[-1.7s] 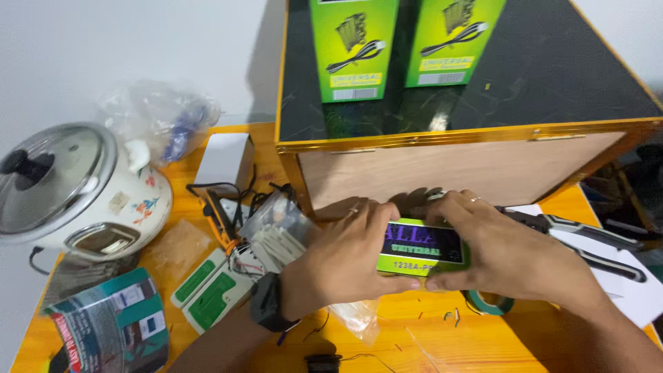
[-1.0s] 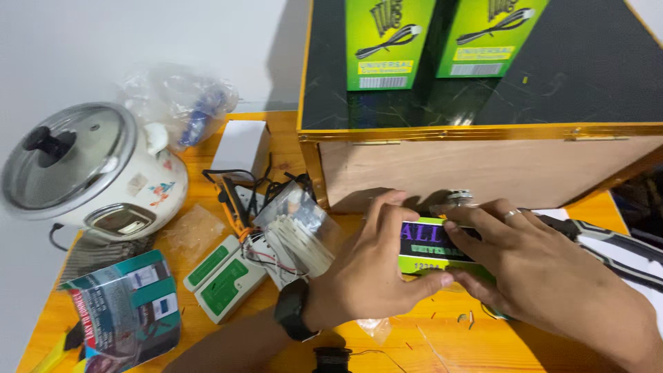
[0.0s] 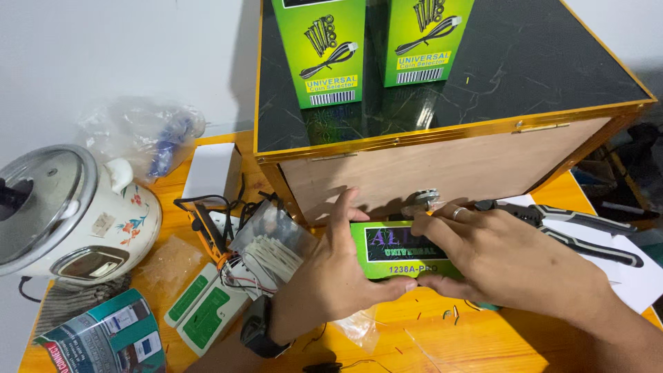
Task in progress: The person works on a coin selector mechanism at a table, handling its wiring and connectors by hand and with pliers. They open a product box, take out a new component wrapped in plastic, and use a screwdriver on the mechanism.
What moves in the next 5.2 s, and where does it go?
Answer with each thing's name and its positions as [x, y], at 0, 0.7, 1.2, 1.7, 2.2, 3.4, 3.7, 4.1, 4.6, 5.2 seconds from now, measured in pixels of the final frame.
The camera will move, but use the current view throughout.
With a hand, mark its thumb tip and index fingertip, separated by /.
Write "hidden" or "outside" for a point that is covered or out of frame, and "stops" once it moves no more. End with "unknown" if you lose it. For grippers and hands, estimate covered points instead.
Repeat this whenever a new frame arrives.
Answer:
green coin selector box: [402, 250] [422, 252] [427, 263] [418, 266] [426, 267] [431, 263] [420, 261] [417, 254] [410, 251] [403, 246]
black coin selector mechanism: hidden [427, 276] [427, 276] [427, 276] [427, 276] [427, 276] [427, 276] [427, 276] [427, 276] [397, 278]
coiled red and white wire harness: hidden [411, 250] [411, 250] [411, 250] [412, 251] [480, 221] hidden hidden hidden hidden
left hand: [409, 288]/[347, 187] [402, 293]/[367, 221] [412, 309]/[376, 218] [384, 322]/[397, 248] [378, 334]/[365, 227] [379, 316]/[378, 222] [371, 310]/[371, 245] [380, 311]/[360, 234] [374, 302]/[365, 227] [366, 278]/[366, 241]
right hand: [430, 286]/[424, 220] [443, 192]/[438, 179] [428, 221]/[423, 196] [431, 265]/[402, 251] [436, 248]/[420, 237] [484, 218]/[479, 202] [448, 268]/[425, 253] [447, 277]/[448, 265] [426, 287]/[429, 266] [430, 293]/[446, 277]

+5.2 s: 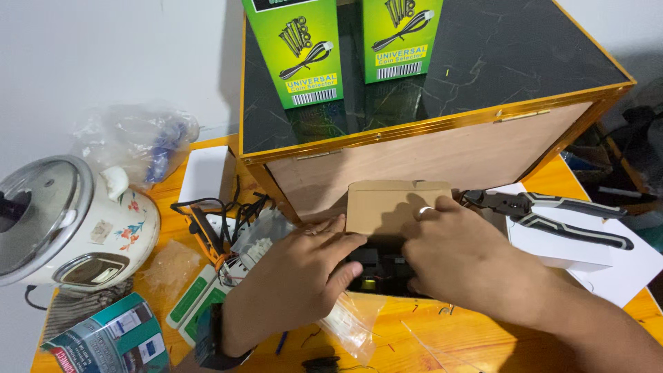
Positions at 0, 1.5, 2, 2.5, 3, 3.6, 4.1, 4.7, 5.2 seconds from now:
green coin selector box: [387, 240] [410, 276] stops
black coin selector mechanism: [381, 271] [379, 200] [391, 208] [395, 213] [391, 210] [377, 220] [380, 188] [380, 204] [365, 201]
left hand: [358, 274]/[358, 238] [358, 252]/[334, 187] [387, 284]/[370, 216] [374, 274]/[374, 225] [355, 263]/[357, 205] [339, 235]/[326, 174] [351, 243]/[329, 173] [345, 251]/[330, 205] [315, 217]/[293, 163]
right hand: [422, 287]/[438, 271] [433, 207]/[424, 192] [417, 245]/[397, 184] [411, 243]/[398, 180] [434, 242]/[408, 190] [434, 214]/[415, 156] [445, 178]/[445, 131] [443, 203]/[435, 147] [423, 238]/[408, 146]

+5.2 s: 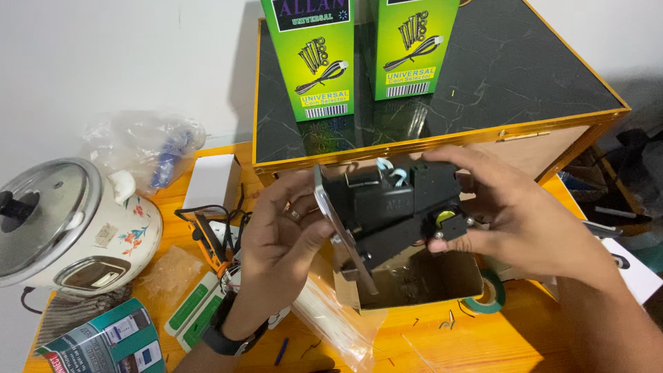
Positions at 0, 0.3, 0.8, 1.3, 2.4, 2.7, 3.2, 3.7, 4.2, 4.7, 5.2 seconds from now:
green coin selector box: [420, 278] [420, 278] [409, 266] [421, 239] [431, 199] [417, 209] [413, 193] [393, 213] [409, 257] [403, 239] [404, 242]
black coin selector mechanism: [388, 212] [383, 208] [351, 193] [284, 197] [395, 295] [394, 297] [385, 291] stops
left hand: [331, 226]/[312, 172] [356, 256]/[302, 162] [327, 247]/[275, 161] [258, 227]/[192, 176] [372, 286]/[354, 241] [361, 279]/[360, 258] [317, 257]/[296, 180] [345, 272]/[334, 199] [347, 304]/[349, 229] [348, 284]/[328, 220] [345, 277]/[321, 196]
right hand: [435, 250]/[422, 160] [429, 246]/[423, 157] [486, 309]/[434, 212] [499, 277]/[482, 212] [536, 222]/[532, 139] [509, 228]/[503, 149] [512, 203]/[511, 132] [500, 192]/[476, 155] [495, 197]/[477, 174] [471, 203]/[464, 173] [471, 243]/[452, 185]

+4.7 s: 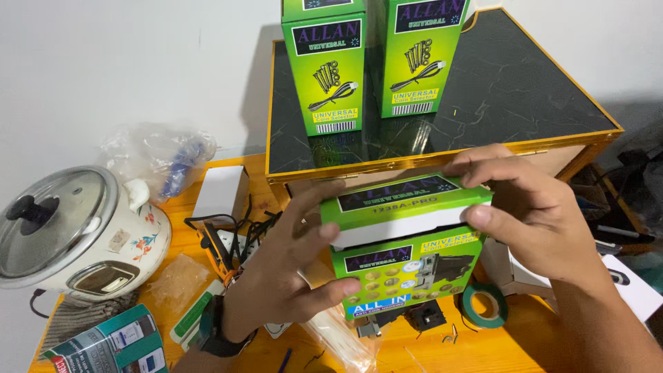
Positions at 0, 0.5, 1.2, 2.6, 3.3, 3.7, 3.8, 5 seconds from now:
green coin selector box: [406, 247] [407, 249] [527, 98] [525, 72] stops
small circuit board in plastic wrap: hidden hidden hidden hidden [292, 265] hidden hidden [407, 206]
clear bag of white zip ties: [334, 332] [334, 332] [334, 332] [334, 332] [304, 323] [328, 338] stops
left hand: [354, 290]/[336, 227] [351, 282]/[330, 204] [450, 137]/[437, 70] [281, 218]/[283, 206] [289, 258]/[293, 250] [309, 252]/[301, 254] [314, 252]/[299, 256] [399, 220]/[386, 186]
right hand: [471, 213]/[464, 185] [472, 251]/[452, 196] outside [380, 235]/[378, 221] [317, 339]/[298, 295] [328, 304]/[308, 271] [350, 274]/[337, 241] [424, 238]/[408, 187]

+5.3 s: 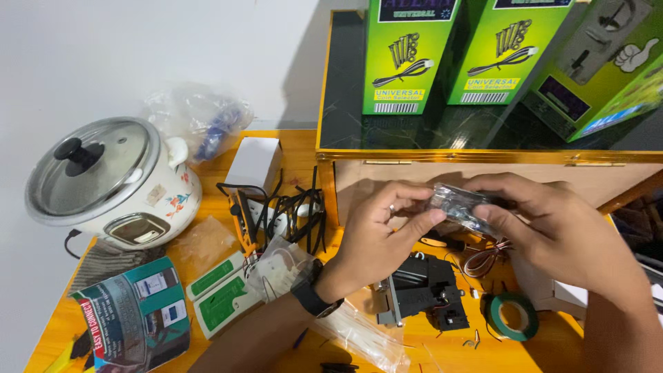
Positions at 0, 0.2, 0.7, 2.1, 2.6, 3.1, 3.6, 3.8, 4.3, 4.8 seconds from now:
small circuit board in plastic wrap: [462, 208] [462, 207] [451, 211] [456, 203] [461, 211] [433, 244] [430, 254] [432, 229] [415, 221] [413, 220]
left hand: [439, 215]/[433, 193] [436, 222]/[435, 191] [427, 221]/[422, 205] [419, 212]/[414, 197] [433, 238]/[434, 219] [409, 229]/[419, 219] [419, 218]/[420, 209] [414, 209]/[420, 177] [418, 211]/[430, 180] [414, 203]/[431, 180]
right hand: [485, 215]/[470, 189] [482, 213]/[467, 193] [458, 234]/[442, 188] [496, 210]/[486, 181] [484, 206]/[474, 191] [468, 254]/[433, 238] [451, 256]/[435, 241] [451, 233]/[447, 218] [431, 234]/[427, 220] [431, 230]/[432, 236]

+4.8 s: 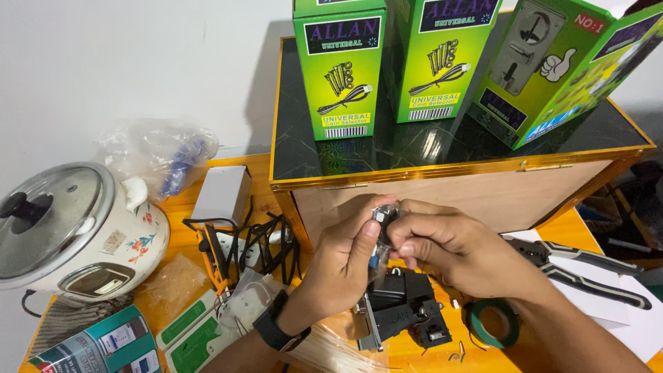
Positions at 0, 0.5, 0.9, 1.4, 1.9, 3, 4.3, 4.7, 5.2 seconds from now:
small circuit board in plastic wrap: [380, 240] [370, 229] [369, 219] [376, 235] [406, 228] [420, 224] [410, 237] [405, 231] [400, 249]
left hand: [378, 224]/[393, 200] [366, 218]/[360, 183] [352, 220]/[360, 180] [356, 215]/[370, 186] [376, 229]/[377, 211] [380, 237]/[383, 207] [375, 225]/[387, 208] [387, 236]/[387, 208] [377, 249]/[392, 237]
right hand: [399, 248]/[401, 253] [414, 249]/[415, 240] [396, 261]/[398, 241] [409, 241]/[394, 208] [425, 237]/[419, 216] [442, 202]/[432, 195] [425, 244]/[420, 234] [413, 255]/[427, 244] [412, 233]/[390, 211]

